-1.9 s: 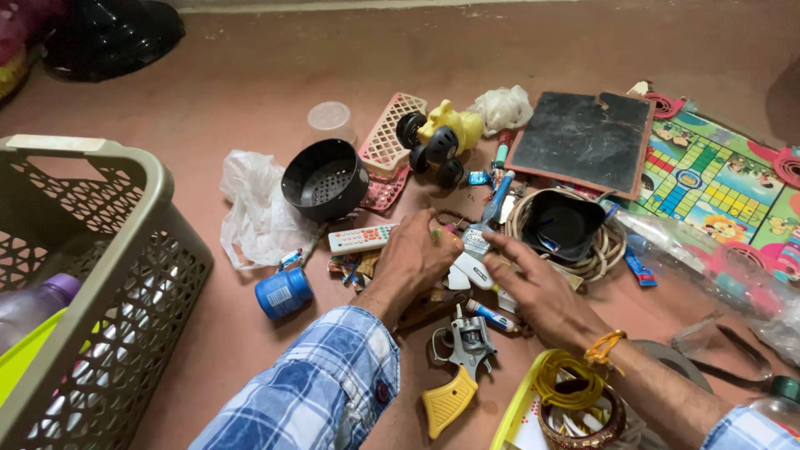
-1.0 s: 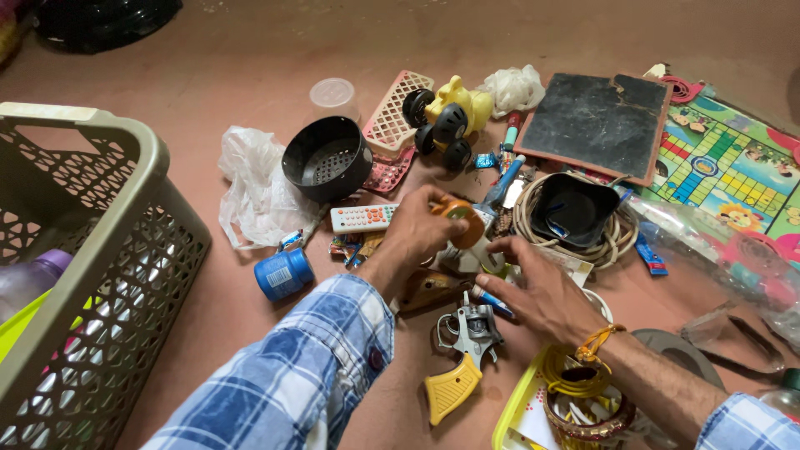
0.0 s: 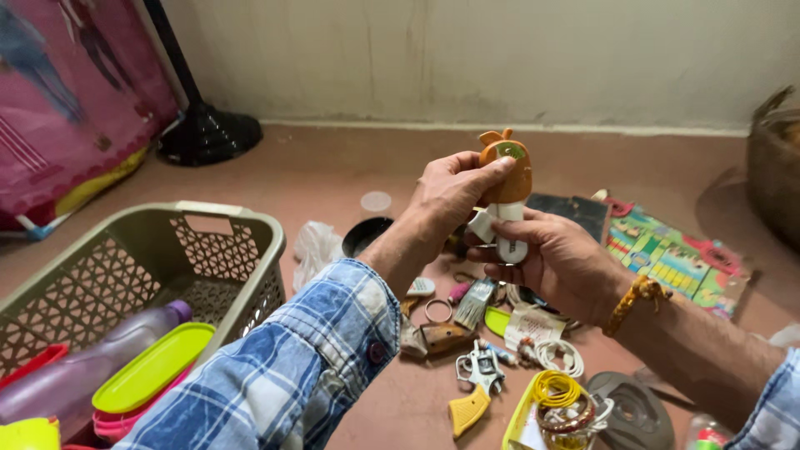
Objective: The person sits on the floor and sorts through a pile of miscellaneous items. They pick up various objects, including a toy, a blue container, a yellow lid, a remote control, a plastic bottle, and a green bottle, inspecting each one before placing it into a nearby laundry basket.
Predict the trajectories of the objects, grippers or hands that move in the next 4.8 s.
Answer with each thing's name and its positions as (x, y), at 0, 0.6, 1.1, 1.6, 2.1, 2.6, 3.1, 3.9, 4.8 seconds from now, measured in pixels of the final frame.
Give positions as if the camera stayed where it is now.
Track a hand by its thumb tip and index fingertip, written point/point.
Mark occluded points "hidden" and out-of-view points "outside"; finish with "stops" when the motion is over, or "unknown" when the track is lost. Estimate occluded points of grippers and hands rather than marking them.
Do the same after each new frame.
orange toy with white handle: (508, 193) (438, 95) (415, 141) (432, 161) (401, 174) (453, 179) (429, 168) (450, 171) (424, 148)
left hand: (506, 161)/(504, 167) (426, 57)/(441, 88) (408, 97)/(428, 104) (429, 131)/(440, 138) (387, 130)/(390, 136) (432, 140)/(449, 167) (450, 164)/(446, 193) (457, 204)/(429, 223) (445, 192)/(447, 186)
right hand: (500, 218)/(481, 214) (407, 125)/(404, 163) (379, 154)/(374, 184) (402, 185)/(395, 212) (430, 140)/(419, 147) (467, 127)/(441, 139) (454, 146)/(442, 176) (498, 145)/(483, 148) (460, 198)/(449, 194)

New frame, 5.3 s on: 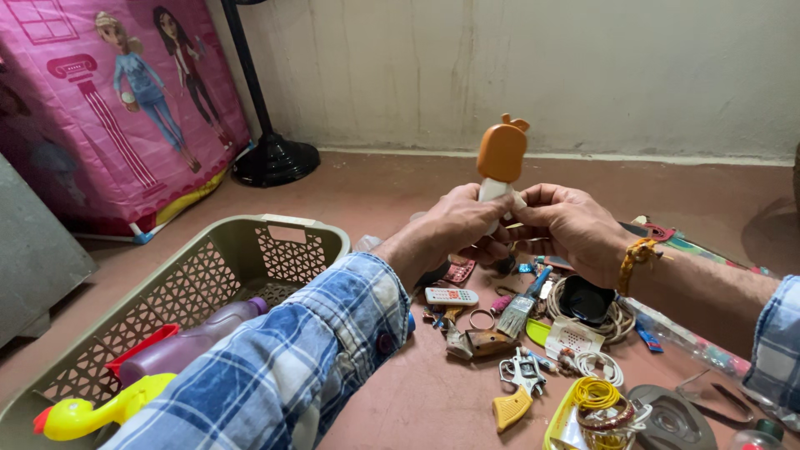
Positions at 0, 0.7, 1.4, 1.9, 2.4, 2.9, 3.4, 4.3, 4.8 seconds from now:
orange toy with white handle: (499, 166) (493, 182) (514, 204) (511, 212) (496, 208) (498, 204) (500, 202) (366, 134) (192, 172)
left hand: (515, 193)/(510, 215) (504, 220)/(500, 206) (505, 218)/(498, 217) (483, 239)/(482, 219) (477, 199)/(462, 199) (471, 211)/(462, 191) (501, 231)/(492, 219) (319, 142)/(302, 146) (196, 157)/(198, 151)
right hand: (517, 202)/(513, 207) (528, 175)/(537, 170) (539, 175)/(543, 167) (532, 194)/(529, 194) (534, 201)/(533, 203) (530, 208)/(532, 192) (540, 195)/(555, 159) (375, 134)/(367, 144) (240, 187)/(241, 178)

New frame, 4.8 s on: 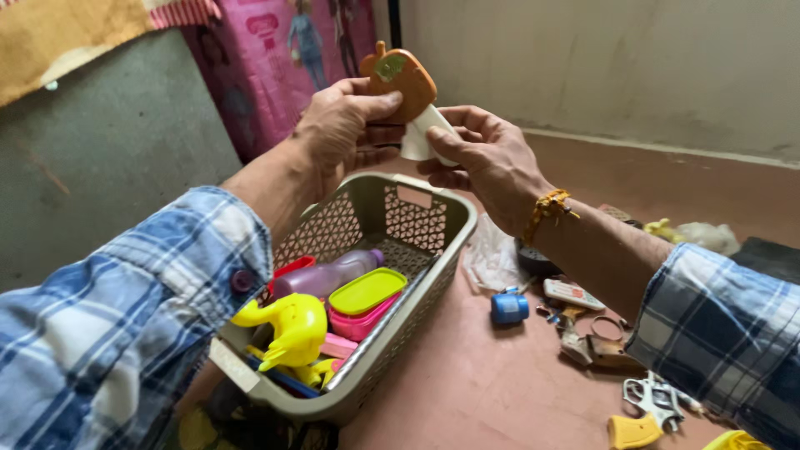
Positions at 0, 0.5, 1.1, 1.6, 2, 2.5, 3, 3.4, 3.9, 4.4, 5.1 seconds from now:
orange toy with white handle: (411, 103) (362, 201) (361, 258) (366, 286) (368, 304) stops
left hand: (397, 92)/(391, 88) (342, 215)/(333, 209) (346, 272)/(336, 281) (347, 292)/(344, 283) (357, 294)/(349, 266) (399, 237)/(361, 203) (509, 161)/(459, 123) (586, 19)/(566, 71) outside outside outside
right hand: (435, 128)/(429, 121) (392, 192)/(396, 187) (381, 240)/(385, 235) (373, 263)/(372, 265) (369, 270)/(368, 242) (417, 220)/(435, 192) (605, 105)/(563, 128) outside/(774, 30) outside outside outside

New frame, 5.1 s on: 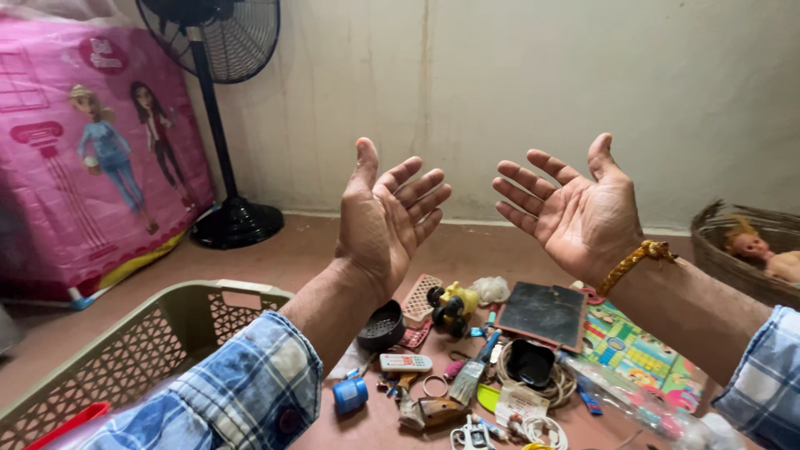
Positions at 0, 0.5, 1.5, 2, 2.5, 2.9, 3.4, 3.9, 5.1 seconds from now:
small blue plastic jar: (350, 395) (350, 395) (350, 395) (350, 395) (350, 395) (368, 386) (365, 388) (371, 359) (413, 283)
left hand: (358, 145)/(419, 162) (332, 202)/(369, 217) (328, 280)/(340, 297) (337, 310)/(340, 324) (369, 363)/(342, 341) (372, 396)/(362, 364) (368, 409)/(359, 378) (381, 371)/(362, 349) (435, 298)/(404, 265)
right hand: (610, 132)/(531, 157) (546, 184)/(488, 205) (428, 273)/(419, 284) (413, 301)/(408, 309) (399, 330)/(399, 335) (376, 408)/(368, 365) (381, 424)/(372, 376) (379, 390)/(385, 353) (427, 259)/(426, 272)

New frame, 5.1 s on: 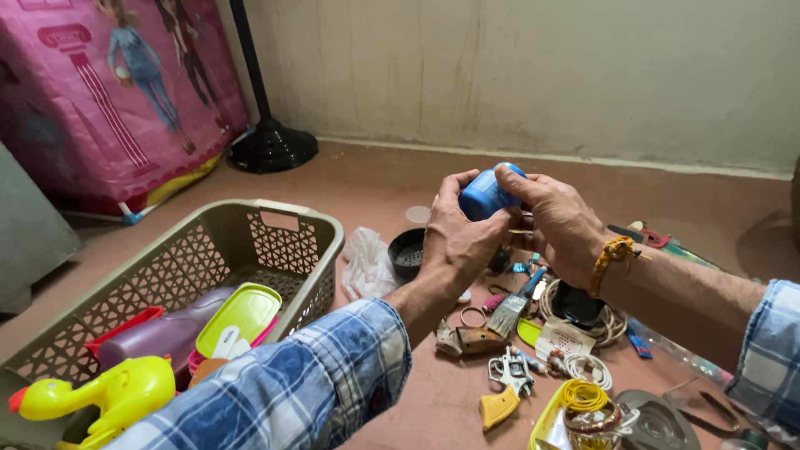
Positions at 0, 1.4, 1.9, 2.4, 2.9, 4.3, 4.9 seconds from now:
small blue plastic jar: (490, 193) hidden outside outside hidden outside outside
left hand: (514, 212)/(475, 175) outside outside outside outside (523, 70)/(468, 18) outside/(483, 68)
right hand: (508, 166)/(499, 185) outside outside outside outside outside/(533, 44) (537, 40)/(532, 37)

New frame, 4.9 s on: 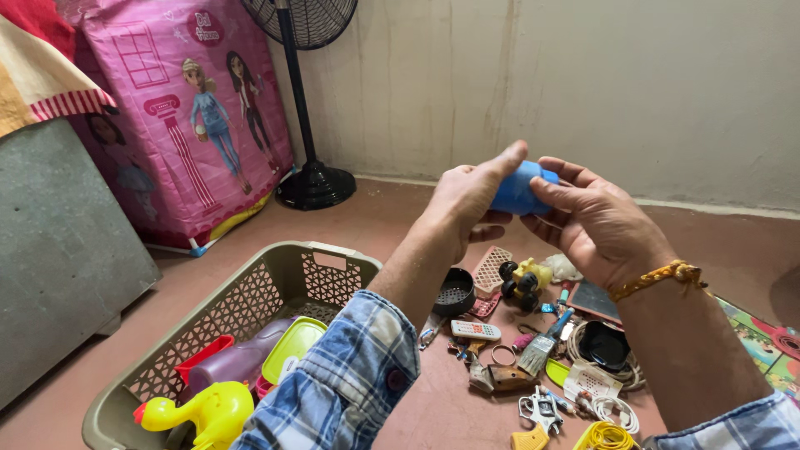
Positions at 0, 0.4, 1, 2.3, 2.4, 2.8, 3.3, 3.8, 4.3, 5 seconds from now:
small blue plastic jar: (521, 188) (515, 189) (534, 178) (416, 195) (409, 201) (382, 222) (333, 248) (297, 276) (268, 302) (262, 326)
left hand: (520, 148)/(504, 181) (509, 180)/(501, 174) (542, 164)/(522, 168) (406, 183)/(412, 180) (402, 196)/(400, 191) (380, 227)/(370, 214) (343, 266)/(321, 253) (300, 280)/(294, 278) (279, 300)/(278, 305) (272, 322)/(268, 331)
right hand: (545, 176)/(542, 164) (564, 155)/(544, 175) (578, 146)/(561, 159) (432, 187)/(431, 185) (422, 193)/(420, 189) (390, 215)/(394, 210) (345, 248)/(351, 240) (307, 274)/(309, 262) (277, 314)/(281, 300) (266, 333)/(267, 320)

